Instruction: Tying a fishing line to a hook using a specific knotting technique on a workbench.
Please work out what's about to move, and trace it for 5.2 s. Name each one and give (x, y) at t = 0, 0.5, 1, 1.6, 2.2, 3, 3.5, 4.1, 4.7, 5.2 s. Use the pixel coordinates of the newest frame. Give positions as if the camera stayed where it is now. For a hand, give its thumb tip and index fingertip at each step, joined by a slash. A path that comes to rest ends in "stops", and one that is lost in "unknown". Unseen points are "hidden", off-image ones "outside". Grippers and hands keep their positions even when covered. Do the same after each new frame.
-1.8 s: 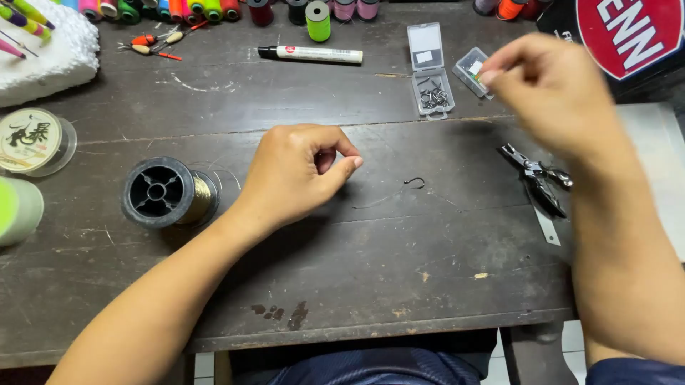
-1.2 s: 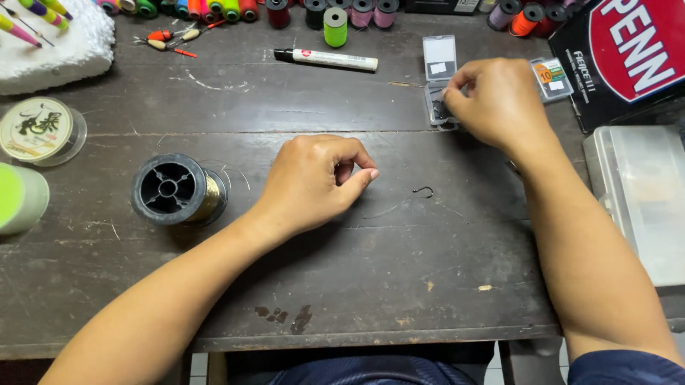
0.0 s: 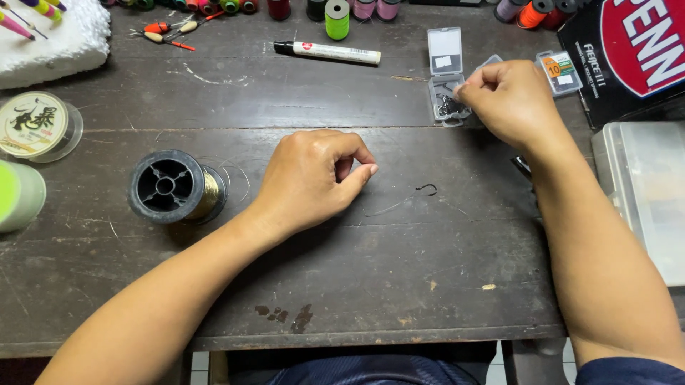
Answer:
dark metal fishing hook: hidden (470, 85) (440, 113) (402, 148) (370, 126) (369, 122) (377, 131) (385, 146) (384, 153) (379, 148)
left hand: (367, 168)/(365, 170) (357, 165)/(355, 165) (351, 162)/(364, 160) (371, 137)/(367, 145) (369, 136)/(364, 140) (366, 134)/(360, 139) (372, 139)/(367, 147) (379, 150)/(377, 156) (363, 145)/(372, 152) (347, 130)/(363, 145)
right hand: (457, 89)/(473, 109) (470, 63)/(467, 75) (446, 89)/(441, 102) (406, 125)/(398, 138) (416, 124)/(401, 124) (456, 94)/(459, 97) (414, 136)/(427, 115) (400, 161)/(421, 130) (396, 160)/(385, 127) (388, 157)/(385, 147)

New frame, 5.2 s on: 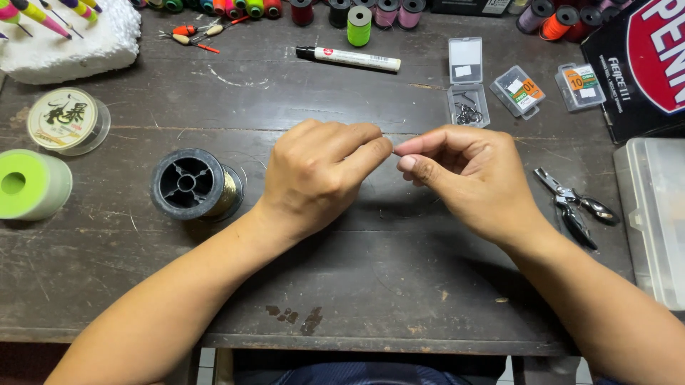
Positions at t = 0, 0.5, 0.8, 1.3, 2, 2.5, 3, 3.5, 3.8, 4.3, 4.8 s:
dark metal fishing hook: (393, 152) (393, 146) (390, 143) (435, 135) (427, 155) (427, 150) (428, 142) (432, 151) (429, 141) (423, 134) (417, 123)
thin clear fishing line: hidden hidden hidden hidden hidden hidden hidden (432, 144) (442, 123) (440, 120) (448, 111)
left hand: (362, 134)/(378, 149) (399, 151)/(400, 148) (402, 141)/(397, 144) (426, 145)/(439, 114) (415, 156)/(424, 126) (422, 152)/(420, 123) (422, 144)/(421, 152) (416, 157)/(411, 171) (412, 148)/(407, 161) (405, 141)/(401, 152) (402, 124)/(396, 141)
right hand: (401, 162)/(399, 152) (402, 157)/(404, 151) (443, 137)/(445, 133) (587, 78)/(598, 75) (446, 147)/(458, 141) (427, 147)/(430, 143) (432, 137)/(440, 135) (433, 126)/(444, 125) (464, 97)/(477, 99) (469, 99)/(480, 99) (476, 94)/(486, 96)

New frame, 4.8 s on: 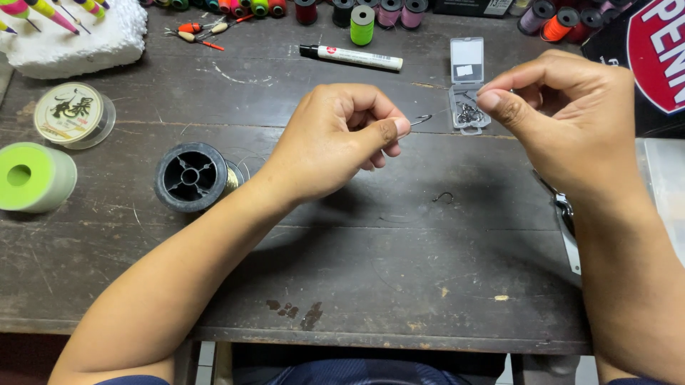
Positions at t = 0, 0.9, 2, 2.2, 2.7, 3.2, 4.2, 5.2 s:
dark metal fishing hook: (421, 120) (413, 105) (429, 135) (421, 146) (417, 136) (406, 153) (420, 147) (404, 122)
thin clear fishing line: (452, 109) (439, 117) hidden hidden hidden hidden hidden hidden
left hand: (406, 121)/(399, 138) (392, 104)/(393, 125) (408, 130)/(405, 144) (413, 144)/(410, 165) (403, 133)/(396, 150) (390, 128)/(410, 156) (408, 154)/(403, 166) (391, 130)/(383, 146)
right hand: (479, 93)/(489, 95) (465, 116)/(477, 121) (431, 156)/(430, 158) (419, 153)/(419, 167) (428, 141)/(424, 139) (416, 142)/(419, 141) (427, 139)/(433, 132) (536, 59)/(551, 57)

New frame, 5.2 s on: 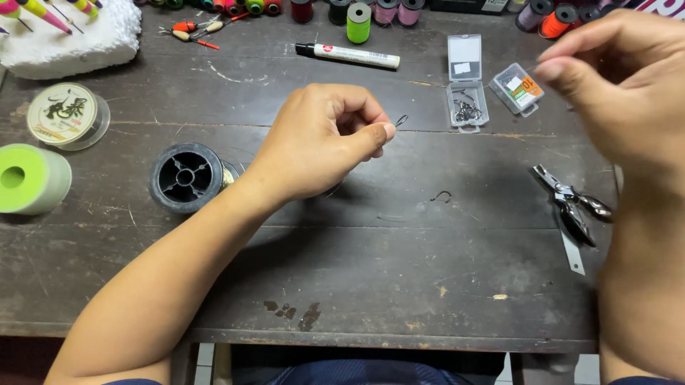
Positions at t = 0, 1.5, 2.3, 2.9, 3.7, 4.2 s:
dark metal fishing hook: (401, 121) (417, 126) (418, 133) (414, 123) stops
left hand: (389, 129)/(381, 146) (411, 140)/(400, 153) (412, 145)/(404, 155) (402, 136)/(401, 144) (405, 135)/(400, 142) (401, 140)/(397, 145)
right hand: (535, 57)/(550, 55) (415, 148)/(457, 133) (412, 152)/(458, 143) (397, 164)/(434, 180) (451, 140)/(475, 141) (421, 148)/(438, 114)

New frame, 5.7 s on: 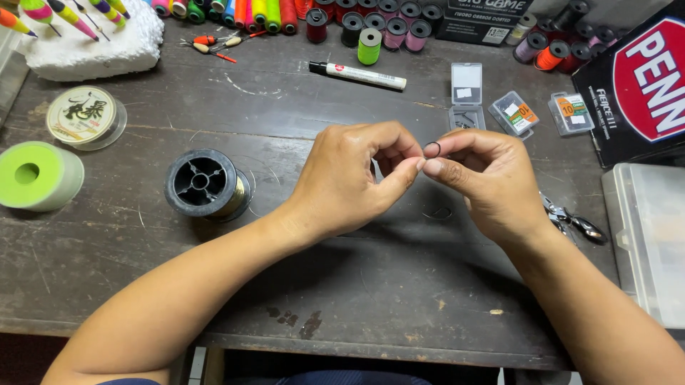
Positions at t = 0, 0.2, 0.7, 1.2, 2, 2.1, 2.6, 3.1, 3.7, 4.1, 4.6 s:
dark metal fishing hook: (432, 150) (434, 150) (431, 148) (423, 161) (415, 167) (414, 168) (426, 156) (427, 150) (412, 146) (404, 157) (404, 163)
thin clear fishing line: hidden hidden hidden hidden hidden hidden hidden hidden (423, 150) (414, 164) (416, 168)
left hand: (418, 163)/(417, 168) (418, 163)/(417, 168) (420, 161)/(416, 168) (409, 166)/(407, 172) (425, 191)/(419, 166) (419, 182)/(416, 169) (419, 165)/(421, 169) (415, 155)/(411, 162) (399, 150)/(397, 159) (391, 162)/(391, 168) (381, 166)/(390, 166)
right hand: (425, 166)/(431, 154) (426, 166)/(439, 159) (439, 158)/(448, 151) (418, 169)/(420, 151) (424, 165)/(431, 164) (424, 165)/(428, 167) (435, 150)/(430, 158) (426, 158)/(447, 119) (439, 150)/(445, 154) (436, 170)/(439, 175) (449, 167)/(447, 168)

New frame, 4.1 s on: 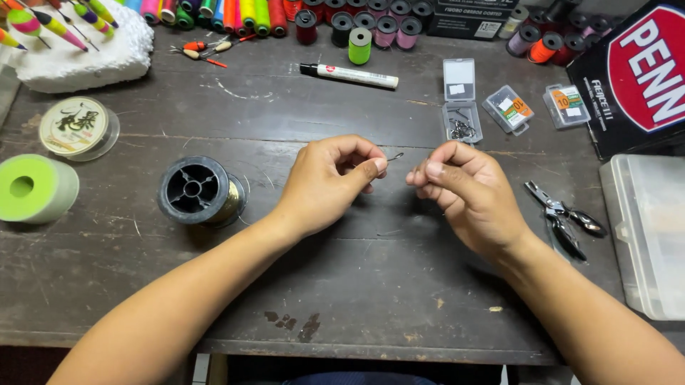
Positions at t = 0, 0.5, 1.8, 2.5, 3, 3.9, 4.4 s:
dark metal fishing hook: (396, 156) (396, 163) (394, 159) (414, 198) (404, 169) (419, 204) (407, 173)
thin clear fishing line: (407, 164) (408, 167) (397, 181) (410, 188) (395, 190) (414, 194) (392, 195)
left hand: (383, 162)/(383, 168) (374, 167)/(382, 166) (373, 163)/(380, 167) (386, 177)/(397, 195) (385, 173)/(386, 182) (386, 177)/(404, 196) (387, 172)/(383, 187)
right hand: (428, 169)/(432, 173) (441, 165)/(440, 166) (407, 202)/(412, 196) (418, 176)/(419, 175) (397, 201)/(402, 195) (415, 178)/(415, 177) (396, 198)/(398, 196)

